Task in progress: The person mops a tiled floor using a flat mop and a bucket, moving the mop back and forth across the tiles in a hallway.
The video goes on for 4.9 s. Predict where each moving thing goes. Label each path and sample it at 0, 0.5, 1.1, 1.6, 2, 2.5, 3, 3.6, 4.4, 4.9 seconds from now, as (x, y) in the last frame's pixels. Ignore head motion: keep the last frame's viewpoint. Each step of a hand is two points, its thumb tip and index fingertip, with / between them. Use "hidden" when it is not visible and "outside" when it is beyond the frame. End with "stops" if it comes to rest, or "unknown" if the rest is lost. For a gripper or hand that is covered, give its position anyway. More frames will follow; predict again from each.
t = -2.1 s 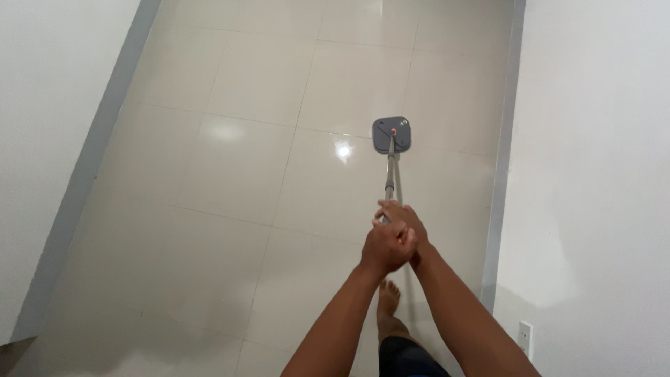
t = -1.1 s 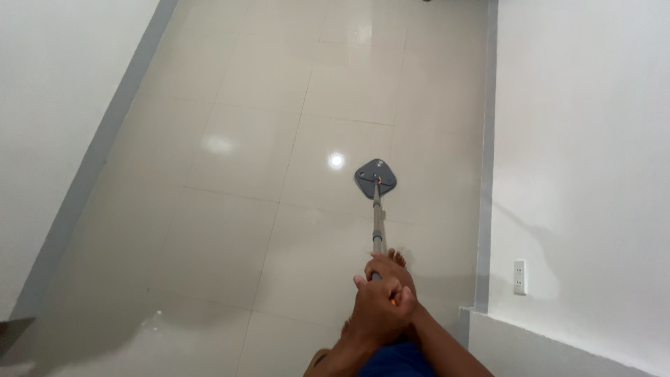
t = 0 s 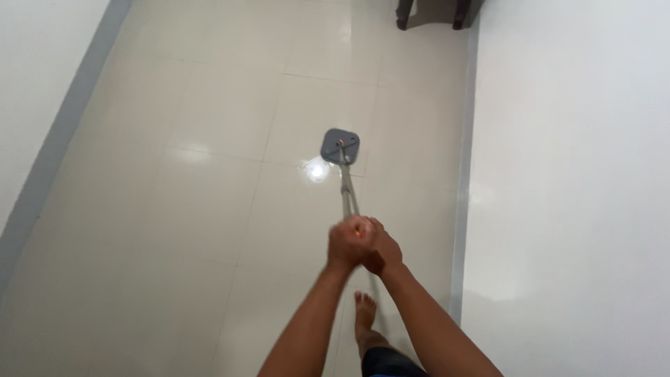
gray flat mop with metal handle: (344, 170) (333, 148) (339, 153) (366, 159) (359, 160) (358, 166) (365, 173) (363, 164) (365, 152) (362, 158)
left hand: (368, 224)/(363, 232) (338, 195)/(333, 209) (376, 243)/(359, 259) (383, 245)/(362, 265) (371, 247)/(355, 263) (361, 255)/(348, 269) (370, 248)/(355, 266) (378, 237)/(360, 252) (381, 247)/(363, 256) (374, 236)/(360, 243)
right hand: (355, 240)/(360, 222) (380, 296)/(390, 282) (327, 236)/(342, 227) (338, 243)/(359, 241) (335, 236)/(350, 239) (335, 244)/(345, 243) (345, 237)/(356, 239) (346, 237)/(359, 238) (343, 229)/(357, 230) (342, 220)/(351, 226)

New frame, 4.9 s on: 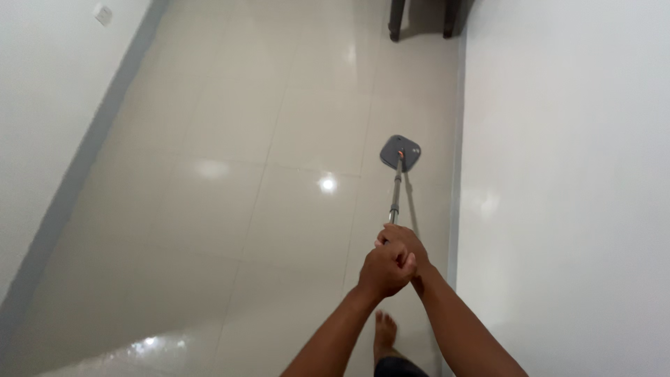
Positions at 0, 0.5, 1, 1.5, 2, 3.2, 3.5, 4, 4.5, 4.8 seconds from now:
gray flat mop with metal handle: (398, 179) (413, 178) (420, 183) (436, 186) (441, 183) (434, 186) (441, 194) (470, 243) (476, 273) (473, 245)
left hand: (411, 257)/(397, 265) (432, 283)/(420, 264) (428, 290)/(418, 274) (424, 282)/(419, 277) (446, 296)/(445, 291) (447, 277)/(434, 280) (457, 293)/(447, 293) (487, 362)/(477, 361) outside (497, 374)/(488, 369)
right hand: (378, 240)/(386, 247) (380, 241)/(401, 242) (385, 254)/(396, 250) (399, 261)/(411, 259) (422, 253)/(433, 258) (408, 248)/(422, 251) (418, 259)/(432, 264) (440, 312)/(456, 320) (453, 347)/(464, 352) (456, 314)/(467, 319)

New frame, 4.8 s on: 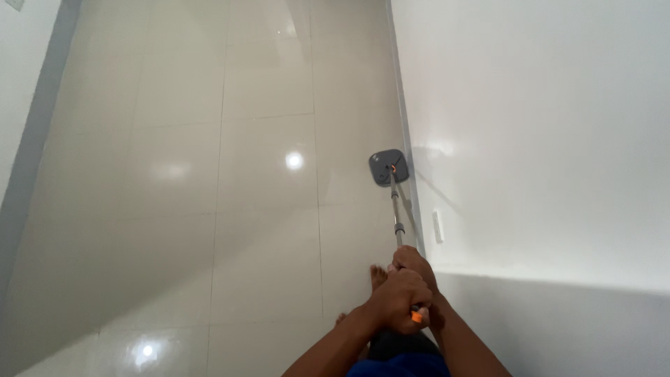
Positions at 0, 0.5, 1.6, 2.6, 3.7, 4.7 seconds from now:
gray flat mop with metal handle: (395, 195) (395, 153) (366, 220) (334, 176) (325, 214) (296, 168)
left hand: (424, 312)/(416, 310) (423, 250)/(417, 249) (383, 343)/(375, 343) (367, 278)/(362, 280) (348, 324)/(343, 327) (327, 264)/(325, 266)
right hand: (389, 265)/(399, 268) (398, 219)/(397, 203) (345, 301)/(363, 300) (335, 243)/(337, 237) (310, 298)/(331, 285) (310, 238)/(310, 231)

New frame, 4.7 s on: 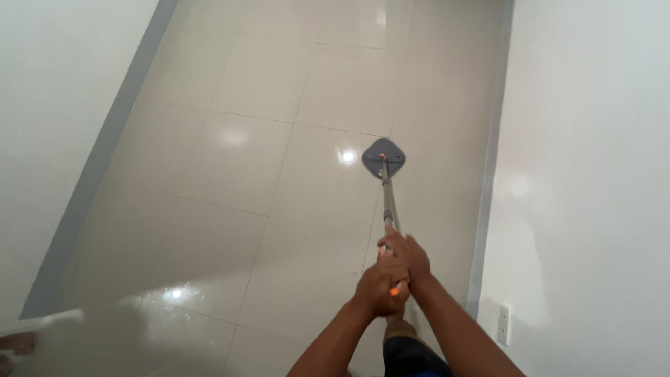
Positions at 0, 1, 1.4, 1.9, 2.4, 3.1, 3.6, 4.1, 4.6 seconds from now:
gray flat mop with metal handle: (386, 182) (390, 198) (393, 186) (391, 176) (376, 183) (377, 197) (382, 186) (383, 171) (371, 160)
left hand: (401, 284)/(399, 285) (415, 289)/(405, 290) (425, 293)/(418, 290) (417, 284)/(410, 280) (402, 283)/(403, 278) (390, 286)/(383, 289) (401, 287)/(395, 285) (412, 253)/(406, 250) (406, 255)/(401, 250)
right hand: (382, 250)/(383, 244) (375, 256)/(385, 253) (381, 260)/(391, 256) (391, 241)/(379, 240) (375, 253)/(370, 242) (356, 261)/(370, 260) (366, 266)/(373, 260) (382, 229)/(382, 226) (372, 228)/(373, 227)

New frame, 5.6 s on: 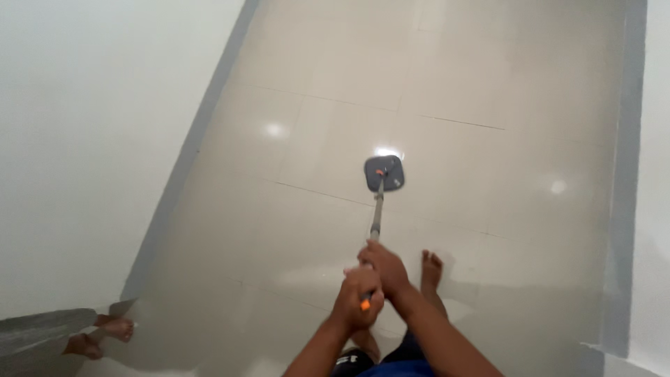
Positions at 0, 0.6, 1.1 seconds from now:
gray flat mop with metal handle: (379, 197) (368, 197) (361, 189)
right hand: (348, 270)/(362, 262) (356, 253)/(353, 242) (349, 255)/(358, 259)

